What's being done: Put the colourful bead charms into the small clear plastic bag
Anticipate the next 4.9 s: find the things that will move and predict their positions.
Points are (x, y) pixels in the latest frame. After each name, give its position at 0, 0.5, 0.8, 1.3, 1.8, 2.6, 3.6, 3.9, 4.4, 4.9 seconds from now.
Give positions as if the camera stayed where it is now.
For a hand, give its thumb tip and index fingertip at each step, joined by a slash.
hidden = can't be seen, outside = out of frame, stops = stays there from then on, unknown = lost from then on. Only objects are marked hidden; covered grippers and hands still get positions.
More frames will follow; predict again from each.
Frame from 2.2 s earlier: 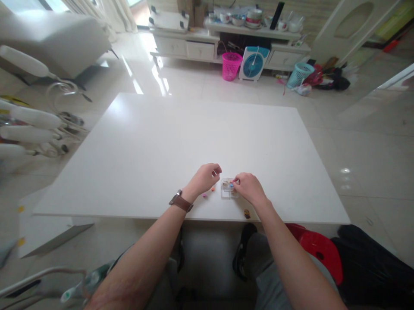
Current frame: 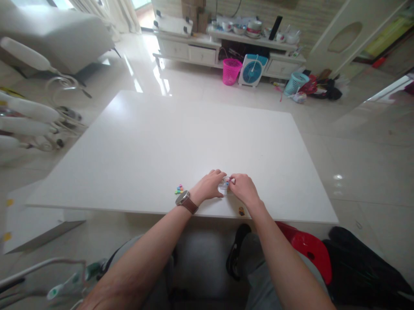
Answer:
orange bead charm: (209, 186) (209, 186) (209, 186) (209, 186) (215, 182) (224, 173) (229, 180) stops
left hand: (222, 195)/(228, 180) (221, 195)/(227, 180) (222, 196)/(228, 178) (203, 186)/(206, 182) (208, 184)/(211, 185) (224, 175)/(227, 170) (223, 195)/(227, 181) (223, 195)/(227, 181) (223, 195)/(226, 182) (222, 194)/(227, 176)
right hand: (230, 180)/(229, 183) (232, 180)/(230, 183) (234, 181)/(231, 183) (237, 176)/(233, 175) (236, 174)/(232, 174) (226, 174)/(224, 174) (230, 181)/(229, 183) (230, 181)/(228, 182) (231, 180)/(229, 185) (234, 176)/(231, 177)

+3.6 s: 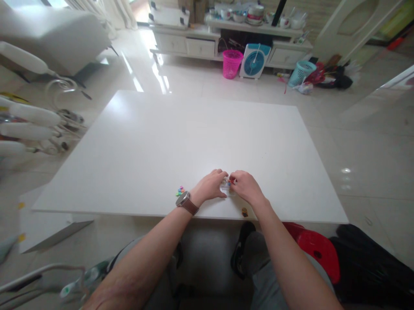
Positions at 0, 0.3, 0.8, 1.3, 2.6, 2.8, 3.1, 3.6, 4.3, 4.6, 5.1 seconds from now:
left hand: (225, 197)/(228, 182) (225, 196)/(228, 182) (225, 196)/(228, 183) (224, 196)/(229, 176) (233, 176)/(230, 174) (230, 175)/(231, 172) (228, 187)/(228, 174) (223, 198)/(227, 180) stops

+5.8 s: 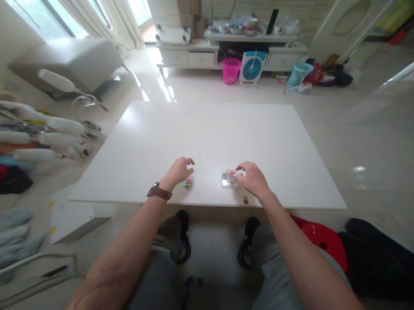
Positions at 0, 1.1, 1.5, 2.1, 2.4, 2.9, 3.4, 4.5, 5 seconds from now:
magenta bead charm: (190, 180) (190, 180) (190, 180) hidden hidden hidden hidden (195, 178) (198, 174)
left hand: (192, 169)/(195, 166) (194, 184)/(197, 182) (189, 180)/(196, 176) (194, 188)/(199, 184) (196, 185)/(199, 184) (199, 184)/(200, 182) (197, 183)/(200, 181) (193, 182)/(197, 181) (199, 178)/(200, 176)
right hand: (240, 173)/(236, 172) (240, 181)/(235, 181) (239, 181)/(236, 181) (235, 181)/(232, 181) stops

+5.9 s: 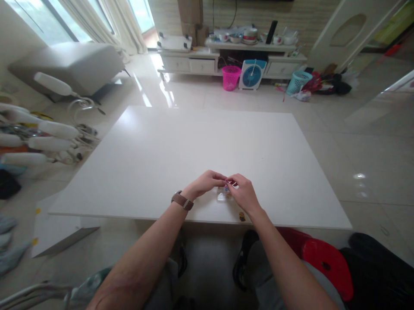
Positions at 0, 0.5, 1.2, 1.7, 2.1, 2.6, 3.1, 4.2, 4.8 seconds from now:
magenta bead charm: (227, 181) (225, 178) (220, 190) (220, 193) hidden hidden hidden hidden hidden
left hand: (228, 185)/(232, 183) (222, 178)/(225, 177) (216, 176)/(219, 171) (216, 176)/(219, 172) (216, 177)/(219, 172) (215, 176)/(219, 173) (216, 177)/(219, 175) (223, 181)/(222, 179) (218, 181)/(218, 181)
right hand: (228, 182)/(225, 183) (226, 177)/(224, 180) (222, 193)/(221, 195) (222, 192)/(219, 187) (220, 195)/(218, 182) (224, 198)/(216, 182) (220, 187)/(221, 177) (225, 186)/(224, 188) (222, 192)/(223, 195)

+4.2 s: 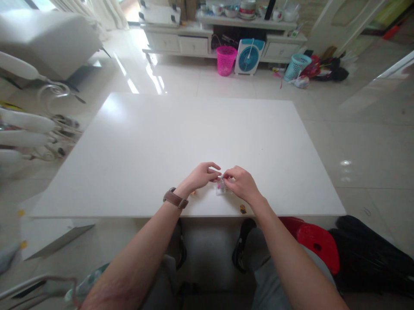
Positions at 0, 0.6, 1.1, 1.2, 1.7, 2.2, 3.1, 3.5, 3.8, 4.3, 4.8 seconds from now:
green bead charm: hidden (216, 175) (221, 176) (220, 177) (222, 182) (221, 187) (220, 192) (224, 192) stops
left hand: (223, 175)/(222, 173) (217, 175)/(217, 174) (221, 177)/(220, 175) (221, 178)/(221, 174) (220, 194)/(223, 171) (219, 192)/(223, 183) stops
right hand: (225, 179)/(224, 181) (221, 186)/(223, 189) (223, 178)/(219, 176) (222, 179)/(219, 179) (225, 185)/(223, 187) (222, 188)/(220, 190) (223, 186)/(221, 186) (226, 185)/(224, 186) (224, 184)/(222, 185) stops

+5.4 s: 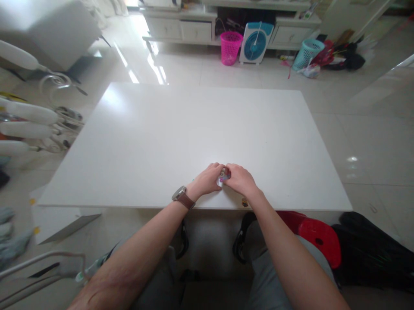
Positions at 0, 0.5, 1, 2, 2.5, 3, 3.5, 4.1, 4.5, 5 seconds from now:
teal bead charm: hidden (194, 181) (196, 178) (220, 170) (220, 172) (222, 177) stops
left hand: (221, 186)/(226, 175) (193, 170)/(199, 167) (193, 182)/(201, 180) (219, 170)/(220, 164) (220, 174)/(222, 166) (219, 187)/(225, 164) (220, 187)/(227, 168) stops
right hand: (226, 178)/(226, 174) (231, 170)/(231, 169) (231, 170)/(231, 170) (220, 172)/(218, 173) (223, 174)/(220, 176) (225, 180)/(225, 182) stops

